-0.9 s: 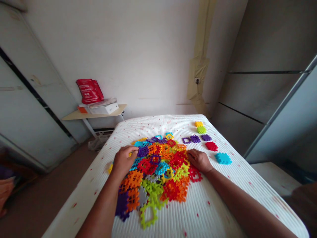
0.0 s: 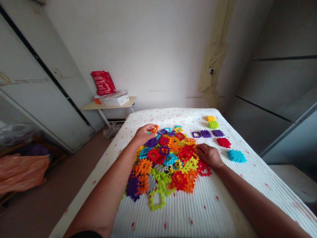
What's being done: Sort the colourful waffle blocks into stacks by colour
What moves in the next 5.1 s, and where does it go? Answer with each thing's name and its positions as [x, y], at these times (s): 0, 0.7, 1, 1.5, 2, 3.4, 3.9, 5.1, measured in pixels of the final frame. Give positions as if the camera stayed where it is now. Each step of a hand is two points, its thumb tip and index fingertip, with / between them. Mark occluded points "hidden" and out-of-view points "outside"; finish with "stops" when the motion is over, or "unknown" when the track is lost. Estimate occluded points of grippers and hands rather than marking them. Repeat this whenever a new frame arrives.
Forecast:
orange window waffle block: [155, 129] [166, 144] [171, 147] [176, 155] [244, 171] [239, 170] stops
stack of solid cyan waffle blocks: [237, 156] [237, 156] [237, 156] [237, 156] [237, 156] [237, 156] [233, 152] [230, 149]
left hand: [157, 134]/[156, 126] [165, 151]/[165, 137] [167, 154]/[167, 138] [171, 158]/[173, 144] [170, 157]/[172, 146] [167, 156]/[169, 147] stops
right hand: [198, 149]/[196, 150] [199, 148]/[197, 149] [186, 154]/[184, 145] [177, 163]/[174, 148] [248, 177]/[240, 164] [241, 163]/[249, 153] [230, 155]/[235, 149] [224, 152]/[231, 144]

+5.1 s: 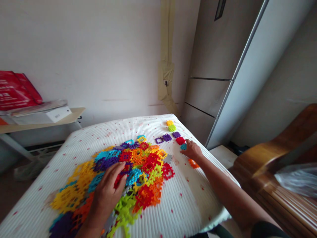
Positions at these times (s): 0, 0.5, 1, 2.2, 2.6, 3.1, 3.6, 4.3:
left hand: [124, 175]/[126, 164] [124, 174]/[126, 164] [121, 175]/[123, 164] [129, 184]/[130, 179] stops
right hand: [182, 151]/[185, 142] [193, 163]/[196, 155] [194, 162]/[194, 158] [151, 163]/[148, 163] [154, 159]/[152, 162] stops

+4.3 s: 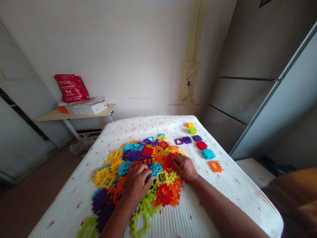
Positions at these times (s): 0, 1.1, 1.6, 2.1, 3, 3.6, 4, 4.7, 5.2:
yellow window waffle block: hidden hidden hidden [164, 151] [177, 127] [181, 126] stops
left hand: [152, 176]/[152, 174] [165, 157]/[167, 158] [167, 150]/[168, 152] [159, 149]/[162, 148] [150, 150]/[153, 144] [147, 160]/[148, 155] [147, 160]/[148, 155] [158, 137]/[158, 136] [162, 140]/[160, 139]
right hand: [174, 161]/[172, 164] [186, 150]/[184, 150] [186, 150]/[183, 150] [184, 149]/[182, 150] [176, 134]/[173, 125] [182, 129]/[180, 124] unknown

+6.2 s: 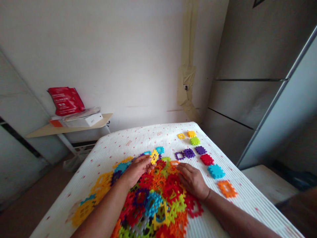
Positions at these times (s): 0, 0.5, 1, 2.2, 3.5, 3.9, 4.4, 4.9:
yellow window waffle block: [155, 157] [156, 175] [159, 184] hidden [181, 135] stops
cyan window waffle block: [160, 150] [160, 150] [160, 150] [160, 150] [160, 150] [160, 150] [160, 150] [165, 165]
left hand: [152, 158]/[154, 160] [155, 169]/[158, 175] [158, 174]/[158, 186] [154, 186]/[156, 180] [151, 175]/[156, 174] [158, 152]/[159, 150] [160, 153]/[158, 147] [166, 171]/[165, 158]
right hand: [180, 174]/[176, 170] [161, 179]/[156, 166] [162, 192]/[155, 175] unknown

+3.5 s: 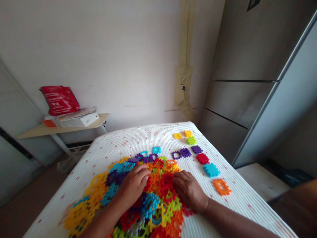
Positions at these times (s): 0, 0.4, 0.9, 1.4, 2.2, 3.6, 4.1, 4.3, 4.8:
cyan window waffle block: [157, 150] [157, 150] [157, 150] [161, 165] [169, 183] [199, 174] stops
left hand: [147, 175]/[152, 174] [155, 152]/[156, 150] [157, 153]/[155, 147] [162, 170]/[161, 158] [169, 182]/[164, 163] [152, 192]/[148, 175] [144, 196]/[144, 181] [138, 197]/[141, 187] [139, 198]/[145, 193]
right hand: [175, 185]/[173, 185] [175, 184]/[173, 185] [175, 184]/[173, 184] [175, 183]/[175, 185] [171, 197]/[168, 173] [202, 179]/[194, 170] [205, 179]/[196, 172] [204, 177]/[199, 176] [201, 177]/[196, 175]

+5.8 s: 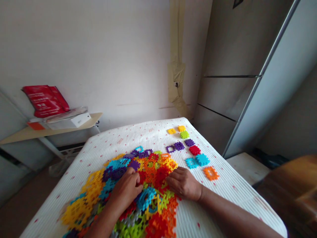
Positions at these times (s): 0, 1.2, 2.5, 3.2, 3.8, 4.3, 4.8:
red window waffle block: [141, 177] [160, 183] [184, 154] stops
left hand: [137, 184]/[138, 186] [160, 193]/[159, 190] [147, 195]/[148, 197] stops
right hand: [169, 183]/[170, 185] [163, 200]/[163, 171] [188, 156]/[182, 153] [188, 154]/[186, 155] [187, 166]/[187, 159] [188, 168]/[187, 162] [187, 166]/[187, 162]

